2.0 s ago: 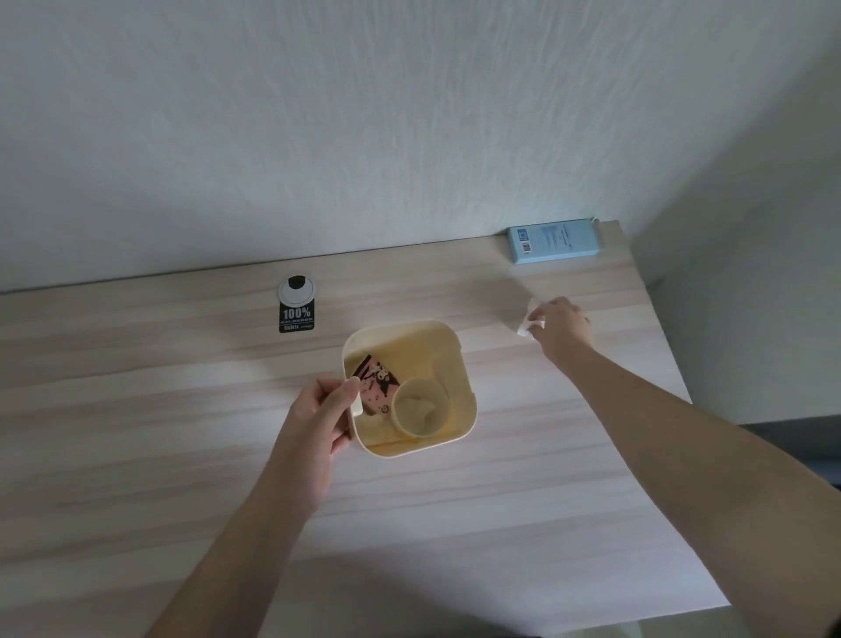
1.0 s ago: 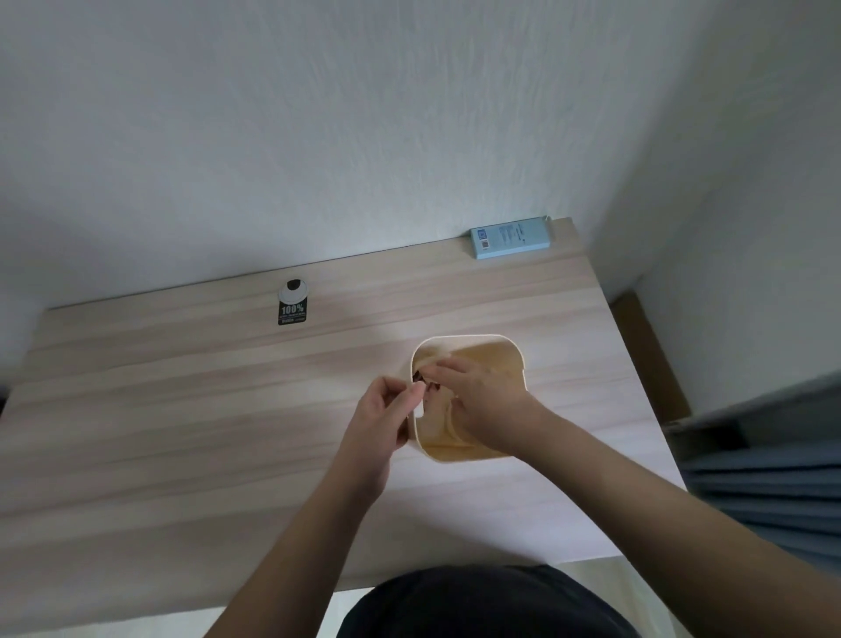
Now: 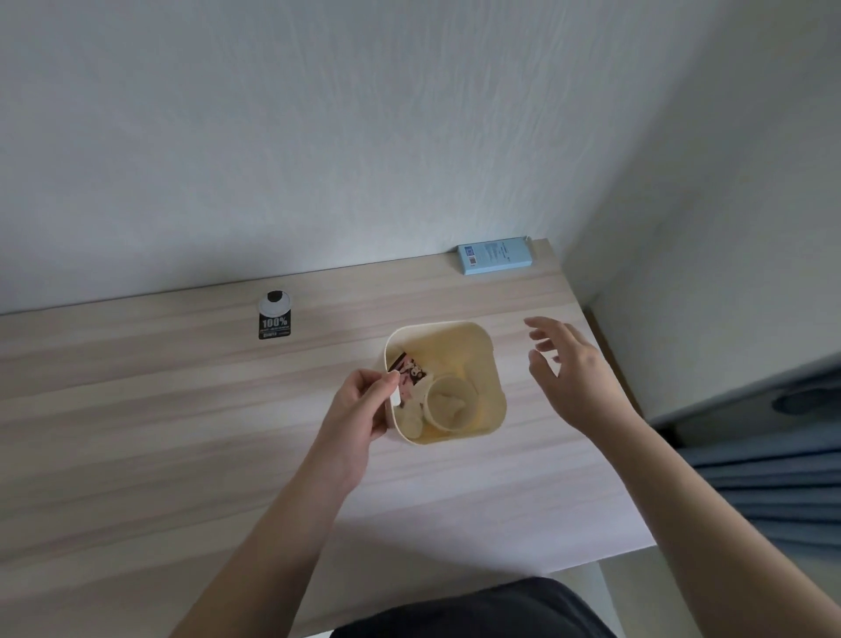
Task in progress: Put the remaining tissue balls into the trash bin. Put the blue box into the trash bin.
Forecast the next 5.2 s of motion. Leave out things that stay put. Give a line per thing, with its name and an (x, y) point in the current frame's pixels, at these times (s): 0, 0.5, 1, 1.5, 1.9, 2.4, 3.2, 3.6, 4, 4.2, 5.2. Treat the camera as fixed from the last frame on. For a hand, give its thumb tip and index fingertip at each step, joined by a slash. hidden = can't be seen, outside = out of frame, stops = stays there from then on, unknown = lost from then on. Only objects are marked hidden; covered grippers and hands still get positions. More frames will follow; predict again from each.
cream plastic trash bin: (445, 381) (465, 348) (529, 309) (521, 319) (522, 325) (540, 337) (469, 426) (417, 425) (407, 439) (405, 450) (481, 538)
light blue box: (495, 255) (495, 255) (495, 255) (495, 255) (535, 242) (570, 261) (469, 367) (417, 407) (400, 410) (392, 423) (473, 507)
left hand: (395, 377)/(392, 387) (420, 360)/(424, 380) (494, 314)/(488, 332) (485, 331)/(483, 344) (487, 334)/(481, 345) (505, 339)/(492, 354) (410, 417)/(405, 436) (364, 422)/(357, 440) (349, 437)/(343, 452) (346, 450)/(338, 465) (434, 526)/(412, 531)
right hand: (535, 352)/(527, 321) (564, 315)/(556, 298) (545, 267)/(547, 255) (534, 266)/(532, 259) (573, 239)/(575, 235) (597, 246)/(591, 242) (486, 329)/(486, 331) (421, 412)/(422, 394) (416, 398)/(405, 383) (413, 407)/(404, 393) (510, 502)/(515, 510)

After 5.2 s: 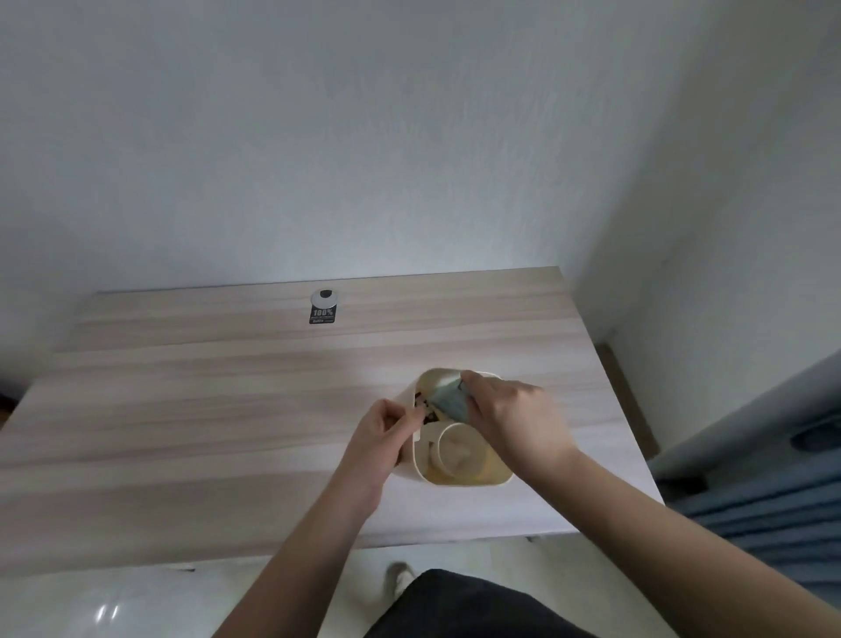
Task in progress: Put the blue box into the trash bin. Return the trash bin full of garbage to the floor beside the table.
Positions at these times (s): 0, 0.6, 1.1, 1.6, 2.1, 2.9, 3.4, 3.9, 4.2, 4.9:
cream plastic trash bin: (457, 430) (536, 489) (504, 468) (468, 474) (271, 579) outside outside outside outside outside
light blue box: (452, 399) (517, 460) (514, 456) (100, 614) stops
left hand: (422, 411)/(408, 424) (498, 475)/(477, 488) (457, 468)/(456, 478) (403, 515)/(406, 492) (186, 616)/(222, 595) outside outside outside outside outside
right hand: (477, 393)/(482, 402) (523, 453)/(515, 414) (541, 461)/(532, 435) (529, 429)/(494, 415) (302, 512)/(277, 510) outside outside outside outside outside

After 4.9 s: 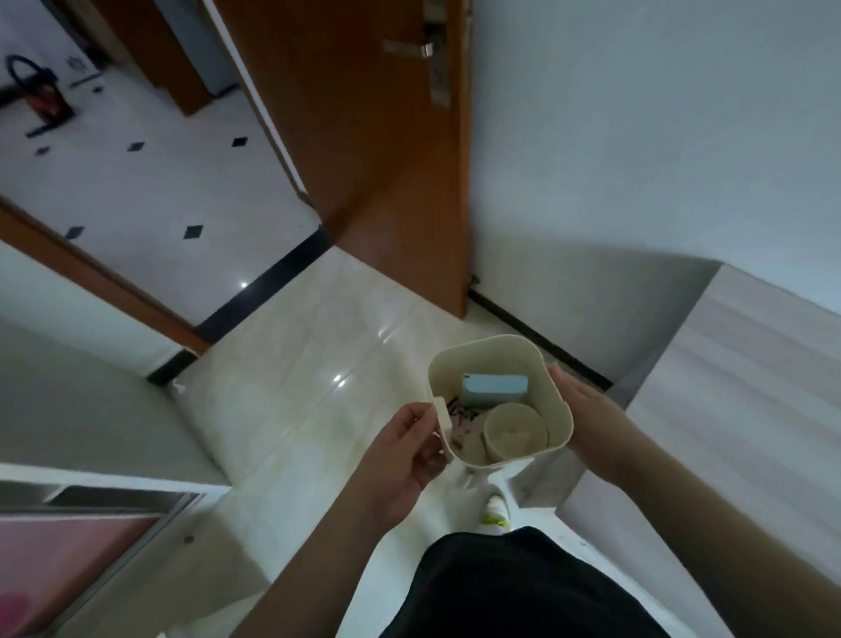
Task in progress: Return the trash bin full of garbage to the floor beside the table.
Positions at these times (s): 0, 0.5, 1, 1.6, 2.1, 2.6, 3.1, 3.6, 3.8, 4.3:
cream plastic trash bin: (499, 404) (491, 298) (484, 225) (660, 278) (790, 303) (819, 307) (812, 312) (820, 294) (830, 280) (833, 273)
left hand: (434, 413)/(443, 418) (439, 292)/(443, 304) (449, 197)/(456, 214) (635, 230)/(640, 246) (778, 255)/(750, 281) (828, 263)/(825, 283) (823, 257)/(822, 275) (768, 255)/(782, 272) (774, 249)/(777, 269) (775, 239)/(782, 260)
right hand: (549, 376)/(524, 370) (534, 274)/(515, 264) (525, 210)/(511, 214) (709, 301)/(702, 284) outside outside outside/(826, 357) outside/(822, 342) outside/(838, 318) outside/(834, 307)

